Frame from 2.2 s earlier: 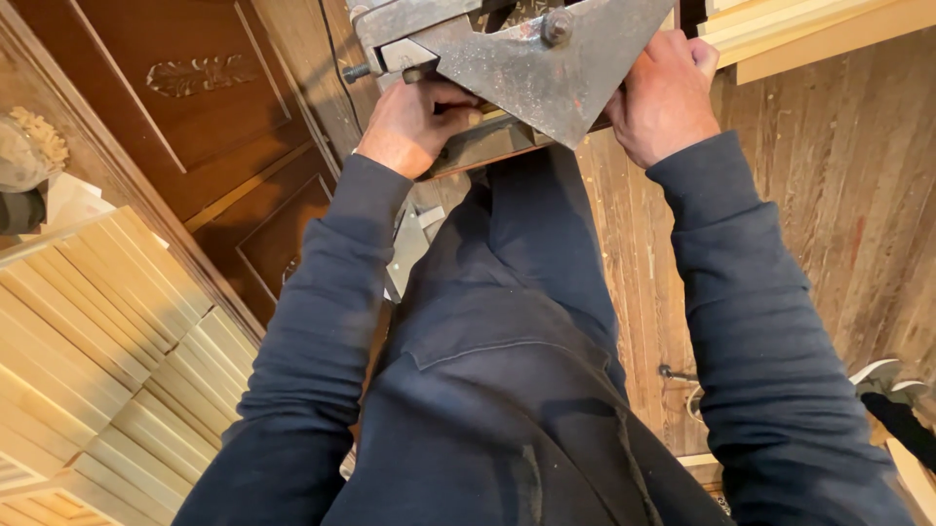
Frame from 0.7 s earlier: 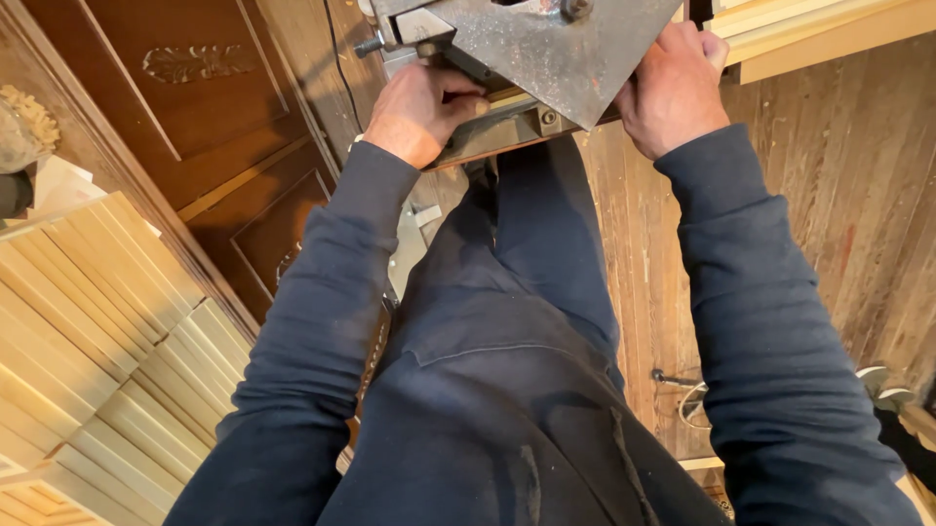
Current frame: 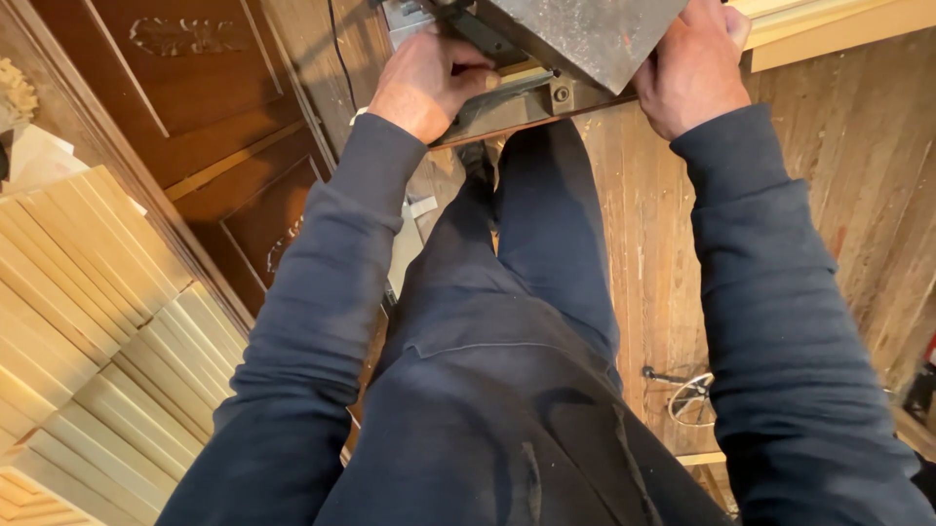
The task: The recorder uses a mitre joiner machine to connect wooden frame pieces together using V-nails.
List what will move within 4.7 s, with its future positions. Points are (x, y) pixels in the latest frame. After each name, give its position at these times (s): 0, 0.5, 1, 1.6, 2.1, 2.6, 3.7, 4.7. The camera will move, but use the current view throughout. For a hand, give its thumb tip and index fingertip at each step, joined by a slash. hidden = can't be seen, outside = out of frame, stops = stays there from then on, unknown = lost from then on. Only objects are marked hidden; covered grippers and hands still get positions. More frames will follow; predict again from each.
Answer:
short mitred wooden frame strip: (521, 75) (520, 72) (516, 32) (516, 72) (514, 69) (508, 80) (526, 76) (530, 79)
long wooden moulding strip: (804, 9) hidden hidden outside outside outside outside outside
right hand: (647, 54)/(635, 30) (633, 58)/(629, 37) (649, 42)/(651, 3) (631, 54)/(631, 15) (624, 59)/(627, 12) (670, 36)/(668, 2) outside (564, 88)/(555, 76)

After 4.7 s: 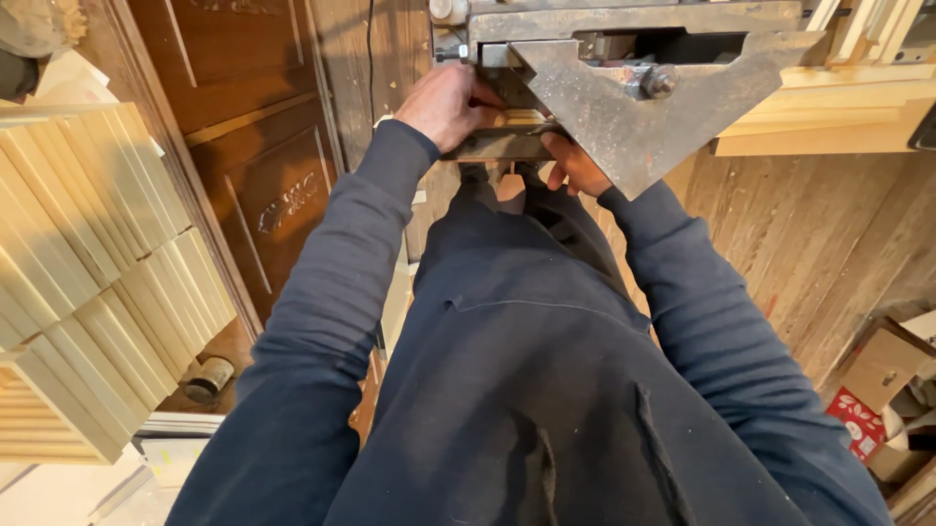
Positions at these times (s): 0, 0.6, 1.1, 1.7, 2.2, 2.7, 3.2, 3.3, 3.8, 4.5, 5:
short mitred wooden frame strip: (524, 118) (524, 116) (522, 117) (523, 115) (504, 118) (441, 124) (432, 126) (431, 127) (434, 128) (440, 123) (463, 119)
left hand: (497, 116)/(496, 102) (497, 116)/(494, 100) (497, 116)/(491, 102) (494, 116)/(489, 104) (492, 113)/(490, 100) (416, 144)/(417, 108) (383, 136)/(364, 105) (386, 136)/(368, 110) (386, 127)/(376, 116) (303, 119)/(310, 101) (469, 114)/(470, 108)
right hand: (549, 133)/(544, 121) (555, 135)/(550, 135) (554, 136)/(548, 146) (548, 166)/(554, 150) (494, 164)/(511, 95) (481, 175)/(490, 113) (480, 186)/(489, 123) (478, 189)/(486, 127) (475, 189)/(485, 129) (485, 185)/(492, 119) (478, 177)/(491, 106)

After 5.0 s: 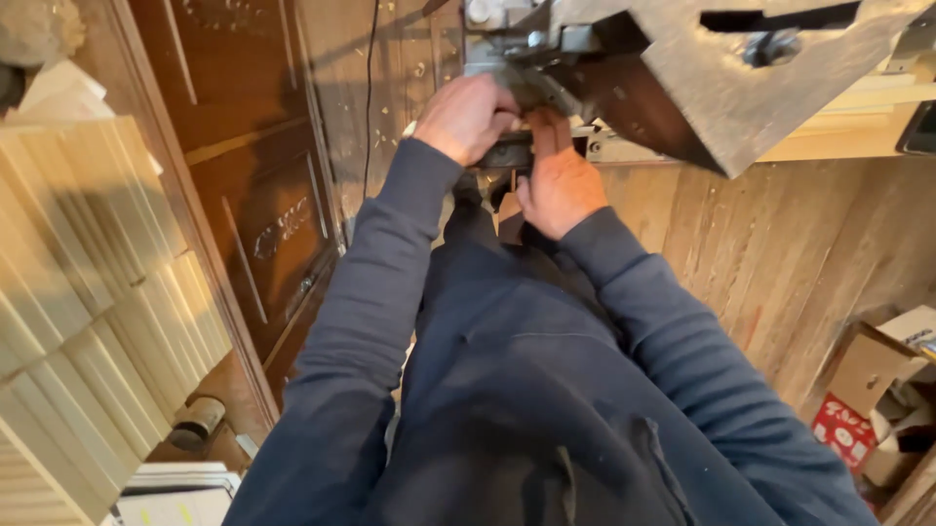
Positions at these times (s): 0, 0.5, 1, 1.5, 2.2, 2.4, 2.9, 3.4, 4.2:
short mitred wooden frame strip: (508, 125) (535, 120) (537, 124) (537, 122) (537, 123) (537, 123) (536, 123) (538, 127) (529, 132)
right hand: (520, 183)/(536, 111) (542, 165)/(567, 98) (563, 148)/(572, 134) (574, 142)/(580, 114) (585, 193)/(587, 158) (585, 190)/(586, 156) (591, 192)/(588, 171) (750, 133)/(737, 133) (724, 129)/(696, 123)

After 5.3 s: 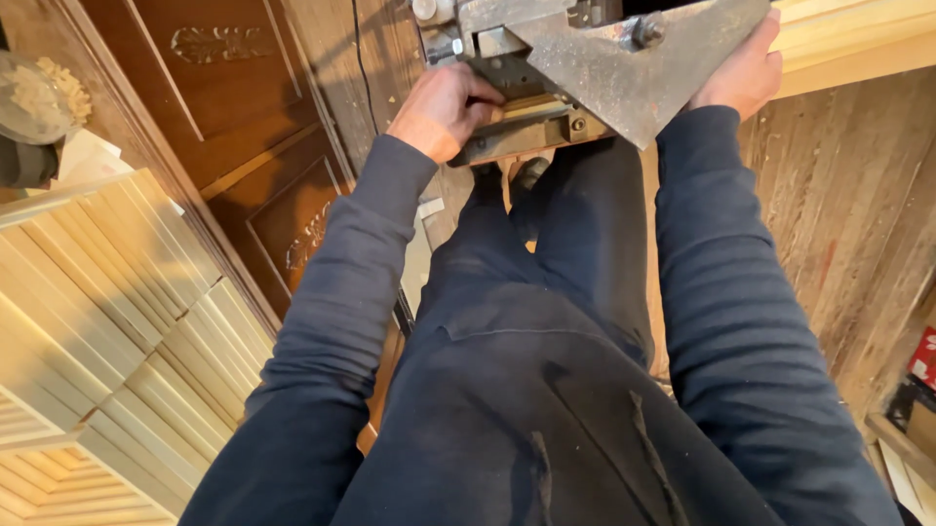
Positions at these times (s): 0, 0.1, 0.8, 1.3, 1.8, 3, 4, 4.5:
short mitred wooden frame strip: (529, 105) (531, 104) (530, 106) (534, 106) (535, 105) (538, 96) (475, 140) (536, 237)
long wooden moulding strip: (848, 22) (849, 20) (845, 19) (844, 22) (836, 23) (818, 19) hidden outside
left hand: (492, 111)/(497, 95) (492, 111)/(497, 95) (496, 111)/(499, 95) (497, 110)/(500, 93) (498, 110)/(499, 91) (501, 105)/(502, 91) (447, 150)/(445, 129) (524, 220)/(545, 206)

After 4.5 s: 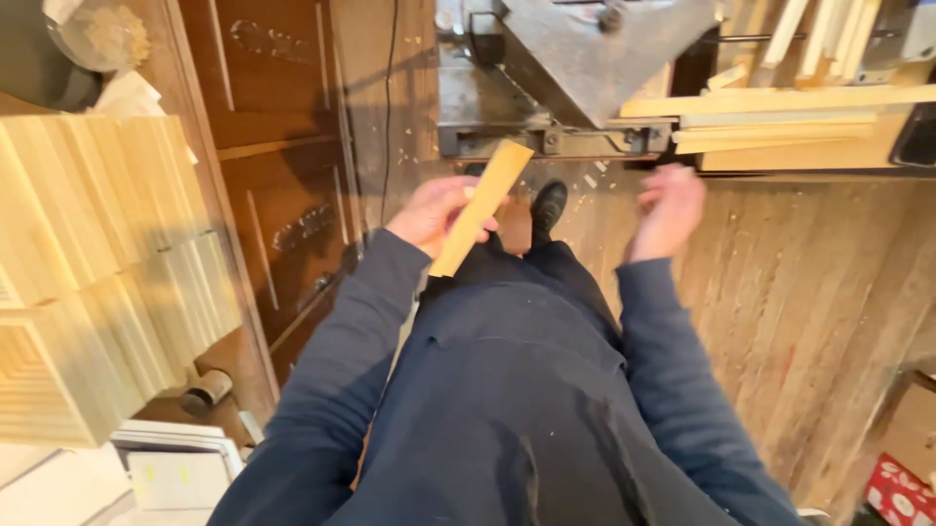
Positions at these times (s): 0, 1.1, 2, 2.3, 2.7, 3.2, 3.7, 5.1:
short mitred wooden frame strip: (481, 207) (545, 229) (413, 255) (385, 253) (369, 257) (347, 257) (389, 183) (573, 173)
short mitred wooden frame strip: hidden hidden (427, 251) (401, 245) (395, 237) (530, 213) (820, 62) hidden
long wooden moulding strip: (790, 99) (790, 99) (790, 99) (790, 99) (790, 99) (790, 99) (790, 99) (908, 13)
left hand: (471, 186)/(495, 183) (533, 251)/(549, 232) (403, 247)/(413, 234) (386, 259)/(398, 244) (372, 248)/(377, 246) (359, 229)/(349, 234) (394, 204)/(385, 195) (546, 184)/(544, 167)
right hand: (684, 169)/(667, 169) (571, 195)/(562, 185) (508, 281)/(503, 265) (471, 275)/(452, 270) (417, 284)/(410, 285) (497, 272)/(491, 262) (850, 56)/(867, 46) (732, 64)/(734, 66)

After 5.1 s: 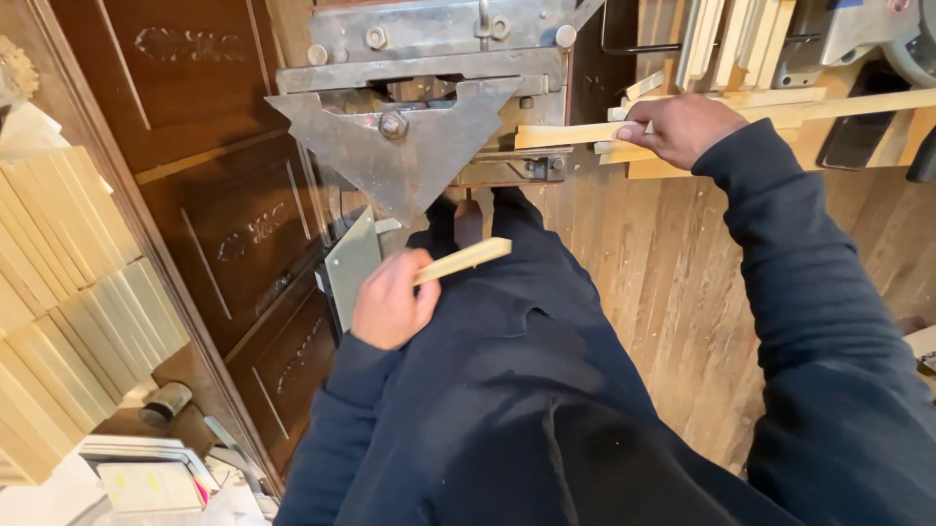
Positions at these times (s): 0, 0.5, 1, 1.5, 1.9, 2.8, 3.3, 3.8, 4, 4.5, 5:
short mitred wooden frame strip: (456, 262) (591, 177) (591, 163) (591, 157) (598, 150) (585, 137) stops
long wooden moulding strip: (760, 113) (761, 124) (780, 127) (782, 133) (782, 122) (809, 110) (844, 104) (843, 107) (842, 106) (852, 104) (852, 104)
left hand: (432, 272)/(426, 259) (541, 177)/(551, 142) (541, 155)/(536, 137) (551, 156)/(548, 138) (559, 159)/(557, 149) (499, 139)/(511, 117) (545, 148)/(543, 135) (534, 156)/(531, 152) stops
right hand: (623, 132)/(634, 125) (614, 142)/(627, 135) (646, 133)/(653, 141) (634, 138)/(647, 137) (628, 135)/(627, 128) (606, 134)/(595, 145) (609, 139)/(609, 151) (614, 133)/(616, 147) (615, 131)/(615, 144) (639, 125)/(640, 137) (636, 127)/(642, 139)

